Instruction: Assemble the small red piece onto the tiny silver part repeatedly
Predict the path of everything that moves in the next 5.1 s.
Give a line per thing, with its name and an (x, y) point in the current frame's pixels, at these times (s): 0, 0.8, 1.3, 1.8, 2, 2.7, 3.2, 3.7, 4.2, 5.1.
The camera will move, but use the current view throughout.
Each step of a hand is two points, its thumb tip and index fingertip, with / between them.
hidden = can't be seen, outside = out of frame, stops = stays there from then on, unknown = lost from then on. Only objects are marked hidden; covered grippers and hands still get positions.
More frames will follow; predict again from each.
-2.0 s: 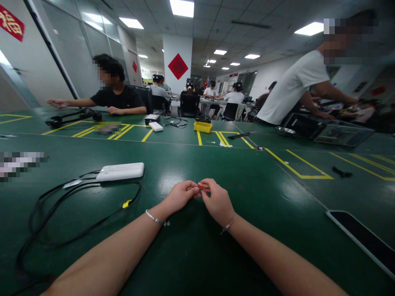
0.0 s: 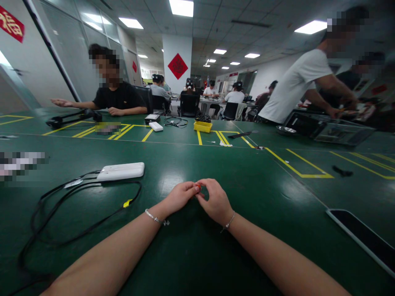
small red piece: (199, 186) (198, 187) (221, 176) hidden hidden hidden (268, 183) (268, 183) (247, 184) (200, 188)
tiny silver part: hidden hidden hidden hidden hidden hidden hidden (207, 184) (196, 191) (198, 190)
left hand: (199, 189)/(200, 195) (200, 191)/(200, 181) (198, 187)/(199, 181) (199, 193)/(201, 188) (199, 193)/(200, 186) (199, 196)/(203, 190) (199, 196)/(203, 192) (200, 192)/(203, 190) (197, 186)/(198, 187) (200, 193)/(202, 192)
right hand: (200, 193)/(197, 185) (198, 193)/(197, 188) (219, 180)/(221, 177) (270, 183)/(271, 183) (255, 176)/(255, 173) (269, 182)/(268, 176) (271, 188)/(271, 189) (209, 187)/(207, 184) (254, 177)/(254, 173) (205, 189)/(202, 187)

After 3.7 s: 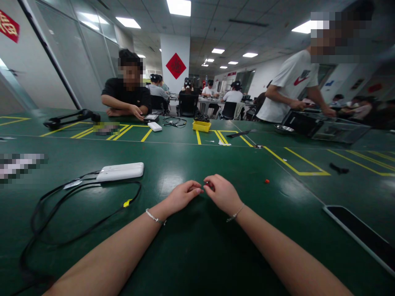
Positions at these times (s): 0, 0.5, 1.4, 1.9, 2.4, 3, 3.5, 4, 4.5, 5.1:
small red piece: (267, 181) (247, 183) (199, 187) (198, 188) (198, 187) (201, 185) (201, 186) (200, 187) (198, 188) hidden
tiny silver part: (206, 183) (195, 190) (198, 189) hidden hidden hidden hidden (198, 188) hidden hidden
right hand: (208, 186)/(206, 183) (252, 175)/(253, 171) (204, 188)/(201, 186) (203, 188)/(201, 187) (204, 189)/(199, 186) (202, 192)/(198, 184) (201, 193)/(199, 188) (199, 192)/(197, 187) (197, 194)/(194, 189) (261, 173)/(262, 174)

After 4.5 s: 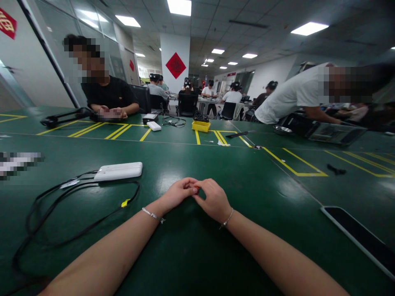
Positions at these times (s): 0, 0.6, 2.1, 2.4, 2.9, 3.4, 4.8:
small red piece: (196, 188) hidden hidden hidden (282, 192) hidden (199, 187)
right hand: (196, 194)/(193, 189) (260, 173)/(261, 175) (266, 181)/(268, 176) (260, 179)/(257, 176) (200, 196)/(193, 185) (271, 186)/(271, 185) (201, 189)/(199, 189)

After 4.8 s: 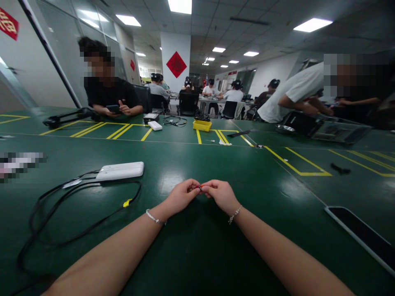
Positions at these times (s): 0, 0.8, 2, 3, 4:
small red piece: (201, 187) (199, 186) (199, 187) (201, 187) (265, 175)
right hand: (202, 189)/(201, 189) (201, 193)/(198, 189) (198, 194)/(199, 190) (199, 195)/(200, 191) (260, 178)/(264, 178)

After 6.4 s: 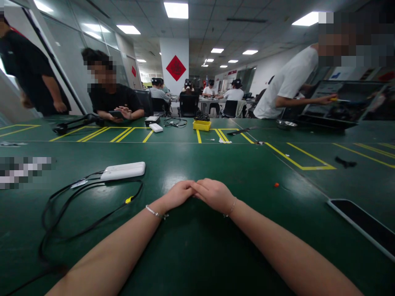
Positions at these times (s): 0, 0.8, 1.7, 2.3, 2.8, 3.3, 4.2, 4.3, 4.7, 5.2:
small red piece: (276, 185) hidden (197, 179) (197, 180) (194, 176) (192, 174) (194, 177) (194, 176) (191, 174) (194, 176)
left hand: (199, 189)/(200, 193) (192, 180)/(195, 179) (197, 183)/(201, 185) (197, 183)/(200, 186) (195, 179)/(198, 182) (195, 179)/(196, 182) (196, 180)/(198, 184) (196, 181)/(198, 184) (196, 180)/(199, 184) (197, 183)/(198, 187)
right hand: (197, 194)/(191, 187) (229, 175)/(227, 174) (201, 183)/(198, 181) (202, 185)/(199, 181) (199, 186)/(195, 179) (196, 189)/(194, 176) (197, 187)/(196, 181) (197, 187)/(195, 183) (196, 187)/(195, 181) (198, 188)/(197, 184)

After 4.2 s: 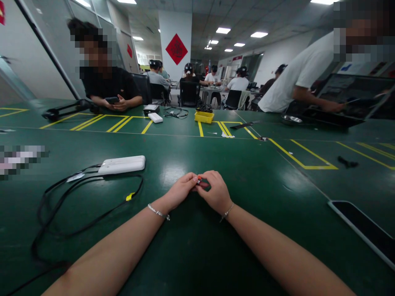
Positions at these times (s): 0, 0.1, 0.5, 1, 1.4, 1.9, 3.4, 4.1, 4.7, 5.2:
small red piece: (200, 178) (199, 178) (196, 175) (199, 176) (201, 176) (229, 171) hidden (268, 174) (239, 174) (207, 173)
tiny silver part: (198, 183) (198, 182) (197, 180) (200, 183) (200, 184) (230, 174) hidden (203, 184) (198, 186) (199, 184)
left hand: (199, 179)/(201, 182) (199, 179)/(201, 182) (199, 178)/(201, 182) (200, 181)/(201, 185) (201, 182)/(203, 186) (200, 185)/(203, 180) (200, 196)/(204, 183) (203, 194)/(201, 184) (197, 188)/(198, 186) (199, 188)/(201, 185)
right hand: (200, 185)/(198, 179) (200, 185)/(198, 180) (199, 185)/(197, 178) (200, 185)/(200, 182) (202, 187)/(202, 183) (229, 176)/(231, 176) (268, 175)/(271, 174) (209, 180)/(208, 181) (266, 180)/(262, 180) (209, 181)/(205, 179)

